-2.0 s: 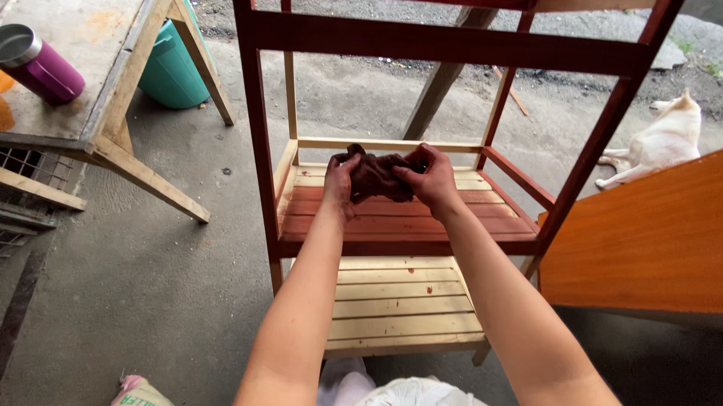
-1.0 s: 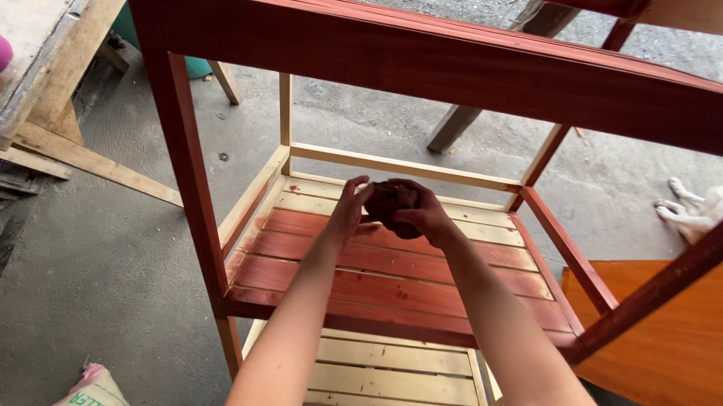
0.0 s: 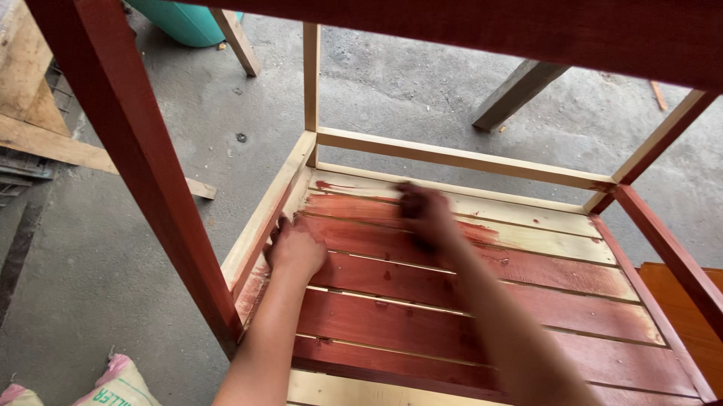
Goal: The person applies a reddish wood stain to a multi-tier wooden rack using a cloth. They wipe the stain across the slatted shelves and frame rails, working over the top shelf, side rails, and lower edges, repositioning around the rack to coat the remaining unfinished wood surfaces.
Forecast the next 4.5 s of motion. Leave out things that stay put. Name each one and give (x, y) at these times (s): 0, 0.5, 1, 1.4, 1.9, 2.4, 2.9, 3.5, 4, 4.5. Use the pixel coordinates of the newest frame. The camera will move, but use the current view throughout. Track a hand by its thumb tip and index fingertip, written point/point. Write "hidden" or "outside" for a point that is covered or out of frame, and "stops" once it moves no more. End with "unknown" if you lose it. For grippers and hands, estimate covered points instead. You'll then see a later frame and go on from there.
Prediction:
red-stained cloth: (412, 203) (444, 215) (420, 193) (348, 174) (510, 196) (373, 195) (572, 241) (583, 227) (499, 192) (448, 183)
left hand: (323, 232)/(297, 215) (316, 231)/(295, 215) (317, 233)/(295, 214) (319, 235)/(298, 209) (320, 230)/(299, 208) (337, 222)/(311, 197) (426, 240)/(405, 208) (415, 233)/(398, 205) (438, 222)/(419, 195) (417, 219)/(398, 195)
right hand: (403, 220)/(397, 188) (430, 225)/(440, 204) (411, 207)/(415, 185) (334, 177)/(348, 163) (494, 203)/(511, 188) (374, 222)/(380, 197) (546, 243)/(567, 232) (566, 232)/(586, 226) (493, 210)/(502, 191) (438, 194)/(447, 172)

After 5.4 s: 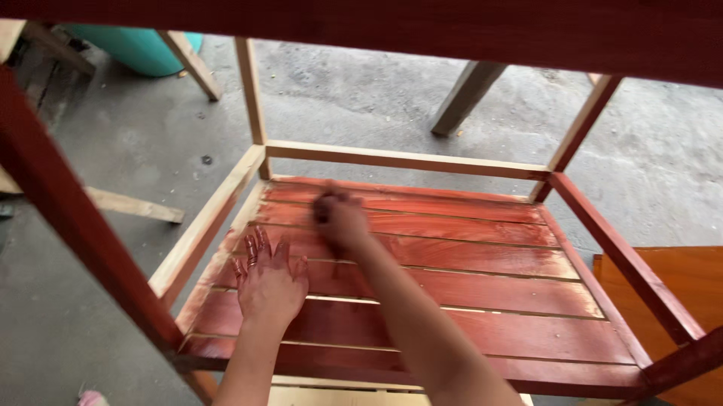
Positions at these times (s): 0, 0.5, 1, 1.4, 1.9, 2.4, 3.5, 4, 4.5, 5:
red-stained cloth: (328, 206) (502, 232) (278, 228) (510, 265) (262, 253) (529, 293) (441, 267) (581, 309) (434, 281) (455, 241)
left hand: (302, 261)/(281, 235) (294, 293)/(273, 269) (285, 295)/(253, 257) (288, 293)/(257, 258) (270, 299)/(232, 253) (279, 291)/(253, 252) (281, 294)/(262, 248) (412, 316)/(403, 275) (404, 315)/(389, 263) (424, 315)/(405, 273)
right hand: (317, 221)/(324, 203) (489, 248)/(506, 225) (275, 253)/(284, 234) (497, 280)/(506, 261) (263, 281)/(260, 260) (524, 308)/(523, 285) (430, 285)/(442, 260) (566, 323)/(575, 302) (437, 317)/(442, 290) (445, 258)/(451, 238)

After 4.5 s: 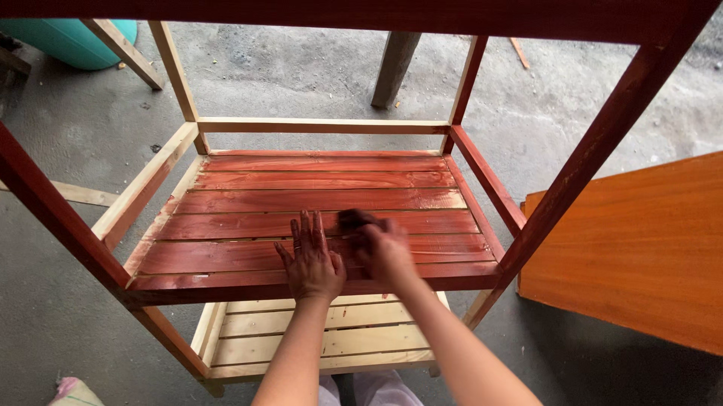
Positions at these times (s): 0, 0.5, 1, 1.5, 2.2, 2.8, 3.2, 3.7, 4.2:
red-stained cloth: (359, 226) (381, 193) (460, 187) (457, 187) (438, 189) (229, 185) (303, 189) (186, 196) (207, 205)
left hand: (331, 254)/(313, 211) (347, 250)/(330, 219) (370, 248)/(360, 222) (365, 249)/(359, 224) (289, 242)/(271, 220) (222, 248)/(189, 217) (210, 252)/(190, 221) (206, 258)/(172, 223) (206, 254)/(164, 219)
right hand: (364, 255)/(367, 232) (373, 209)/(377, 191) (436, 199)/(447, 187) (443, 200)/(449, 185) (427, 193)/(433, 179) (223, 201)/(223, 186) (300, 208)/(293, 188) (186, 214)/(169, 190) (226, 225)/(212, 209)

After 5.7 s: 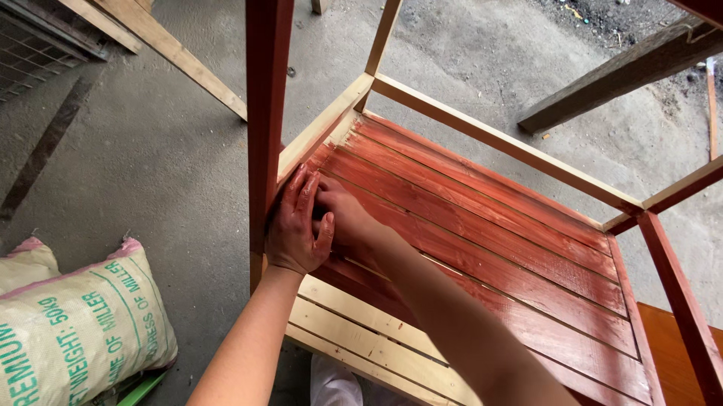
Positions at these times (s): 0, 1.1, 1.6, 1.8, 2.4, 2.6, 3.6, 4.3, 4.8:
red-stained cloth: (320, 198) (360, 131) (389, 144) (347, 136) (328, 167) (320, 176) (336, 126) (304, 158) (360, 92)
left hand: (331, 213)/(318, 172) (342, 222)/(332, 191) (333, 219)/(332, 198) (332, 223)/(331, 204) (333, 229)/(329, 230) (336, 235)/(331, 230) (330, 224)/(332, 212) stops
right hand: (313, 223)/(303, 197) (352, 139)/(353, 124) (383, 133)/(387, 124) (348, 121)/(353, 122) (324, 163)/(336, 148) (304, 200)/(324, 161) (335, 151)/(327, 118) (317, 193)/(285, 158) (362, 107)/(350, 84)

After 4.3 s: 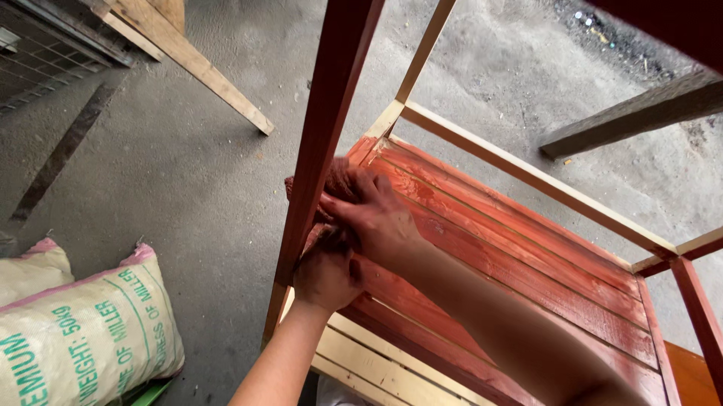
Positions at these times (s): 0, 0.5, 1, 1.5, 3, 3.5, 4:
red-stained cloth: (334, 194) (387, 119) (420, 121) (408, 132) (392, 131) (404, 109) (438, 116)
right hand: (345, 229)/(316, 195) (389, 134)/(378, 111) (417, 142)/(412, 123) (394, 132)/(409, 110) (388, 151)/(378, 131) (402, 122)/(396, 118) (429, 115)/(429, 99)

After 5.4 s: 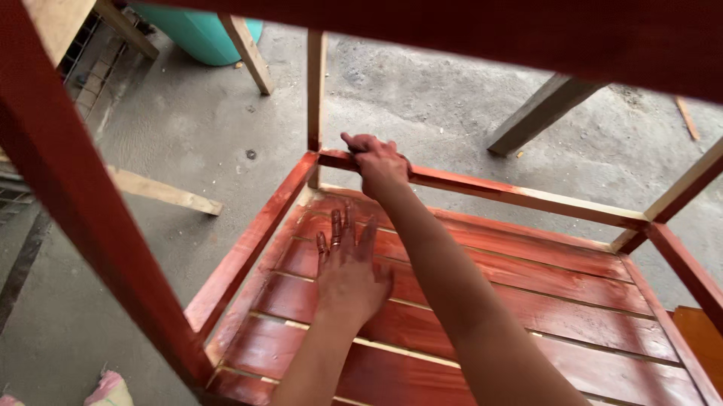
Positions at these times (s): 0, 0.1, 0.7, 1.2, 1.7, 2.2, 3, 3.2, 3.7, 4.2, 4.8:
red-stained cloth: (367, 150) (405, 159) (604, 198) (425, 165) (531, 193) (355, 153) (359, 158) (366, 160) (570, 206) (572, 205) (587, 214)
left hand: (383, 268)/(368, 214) (384, 260)/(375, 210) (445, 312)/(442, 260) (339, 332)/(319, 286) (336, 337)/(316, 285) (339, 348)/(321, 292) (343, 345)/(325, 291) (336, 343)/(320, 292) (318, 341)/(302, 299) (441, 366)/(437, 315) (522, 398)/(510, 341)
right hand: (376, 177)/(360, 165) (414, 183)/(396, 171) (596, 217)/(583, 206) (421, 184)/(403, 172) (492, 188)/(479, 165) (340, 169)/(323, 153) (342, 178)/(340, 177) (366, 185)/(357, 175) (550, 228)/(550, 220) (548, 224)/(556, 216) (566, 230)/(580, 221)

